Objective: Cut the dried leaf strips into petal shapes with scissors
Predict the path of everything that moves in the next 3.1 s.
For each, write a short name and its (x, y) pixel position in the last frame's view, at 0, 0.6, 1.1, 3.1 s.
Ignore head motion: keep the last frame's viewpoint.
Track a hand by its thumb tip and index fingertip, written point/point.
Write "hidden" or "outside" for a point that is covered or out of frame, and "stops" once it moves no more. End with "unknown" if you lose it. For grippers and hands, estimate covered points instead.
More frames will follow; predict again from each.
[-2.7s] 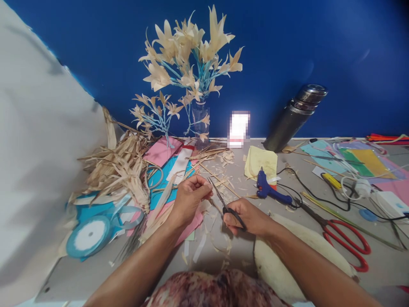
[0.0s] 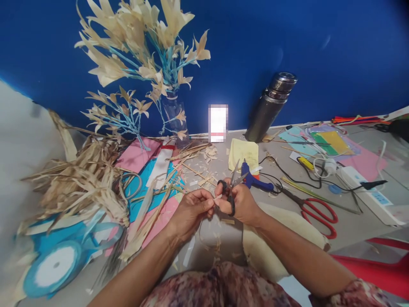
small black-handled scissors: (230, 187) (232, 183) (258, 163) (227, 218)
black steel thermos: (268, 110) (268, 110) (268, 110) (291, 91)
steel thermos lid: (284, 81) (284, 81) (284, 81) (339, 14)
small dried leaf piece: (215, 202) (214, 198) (209, 183) hidden
left hand: (217, 202)/(212, 203) (214, 199)/(209, 201) (208, 186)/(205, 185) (225, 138)/(217, 111)
right hand: (213, 204)/(218, 196) (218, 201)/(219, 192) (240, 172)/(236, 174) (273, 110)/(285, 94)

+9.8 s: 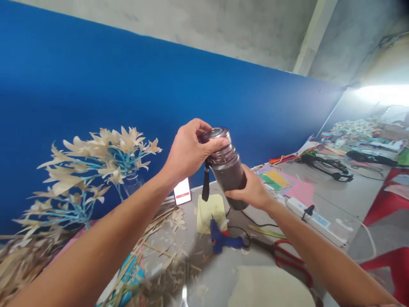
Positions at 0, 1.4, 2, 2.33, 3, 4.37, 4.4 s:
black steel thermos: (228, 172) hidden (217, 175) stops
steel thermos lid: (217, 137) (219, 155) stops
left hand: (230, 146)/(217, 136) outside outside outside (141, 302)/(142, 304) outside outside

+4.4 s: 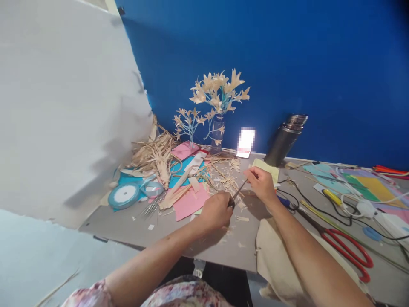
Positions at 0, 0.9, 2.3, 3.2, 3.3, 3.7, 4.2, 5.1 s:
small black-handled scissors: (234, 197) (249, 164) (231, 194) (232, 191) (230, 190) (239, 178) (242, 179) (239, 184)
left hand: (229, 207)/(230, 206) (226, 168)/(229, 169) (219, 196)/(220, 199) (222, 193)/(221, 199) (222, 195)/(220, 200) (225, 191)/(221, 196) (222, 185)/(221, 192) (225, 189)/(220, 193)
right hand: (245, 168)/(245, 174) (246, 175)/(241, 172) (225, 196)/(226, 192) (224, 195)/(226, 191) (223, 197)/(225, 191) (228, 187)/(229, 187) (226, 188)/(228, 185) (225, 191)/(228, 187)

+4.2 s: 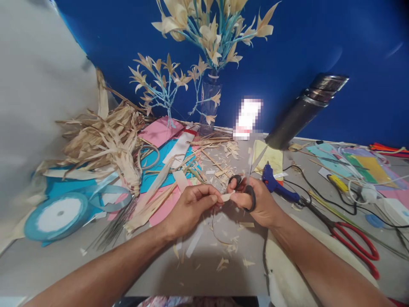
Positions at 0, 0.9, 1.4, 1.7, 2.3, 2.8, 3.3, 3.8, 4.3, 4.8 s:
small black-handled scissors: (247, 179) (245, 188) (247, 185) (228, 195) (223, 204) (222, 206) (223, 201) (248, 182) (241, 186) (221, 201)
small dried leaf piece: (226, 197) (226, 204) (224, 202) (214, 195) (204, 185) (200, 182) (198, 182) (223, 190) (219, 190) (209, 179)
left hand: (224, 198)/(221, 205) (229, 206)/(220, 209) (228, 204)/(220, 205) (214, 192)/(205, 192) (208, 184)/(197, 179) (206, 184)/(195, 177) (205, 182)/(194, 175) (219, 187)/(212, 182) (224, 193)/(219, 194) (212, 182)/(209, 188)
right hand: (228, 198)/(230, 190) (229, 206)/(230, 195) (226, 204)/(230, 196) (225, 217)/(223, 209) (225, 226)/(226, 226) (223, 224)/(231, 227) (217, 217)/(228, 219) (228, 197)/(231, 193) (221, 199)/(228, 196) (221, 217)/(221, 226)

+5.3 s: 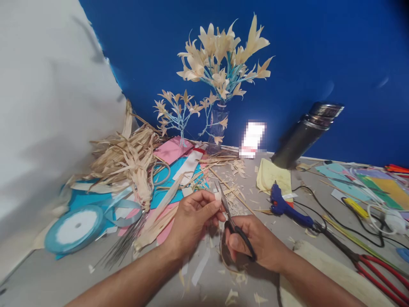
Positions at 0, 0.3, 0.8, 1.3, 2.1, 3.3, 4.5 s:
small black-handled scissors: (229, 220) (229, 221) (229, 221) (230, 224) (231, 227) (237, 235) (244, 208)
small dried leaf piece: (218, 197) (218, 197) (217, 198) (217, 200) (216, 203) (211, 205) (215, 201)
left hand: (223, 200)/(218, 207) (223, 202)/(217, 207) (222, 201)/(216, 209) (221, 204)/(214, 208) (221, 206)/(215, 209) (211, 212)/(209, 212) (213, 203)/(209, 204)
right hand: (230, 239)/(233, 254) (228, 241)/(235, 252) (228, 241)/(235, 253) (231, 243)/(239, 256) (230, 246)/(242, 262) (244, 257)/(253, 269) (232, 232)/(234, 229)

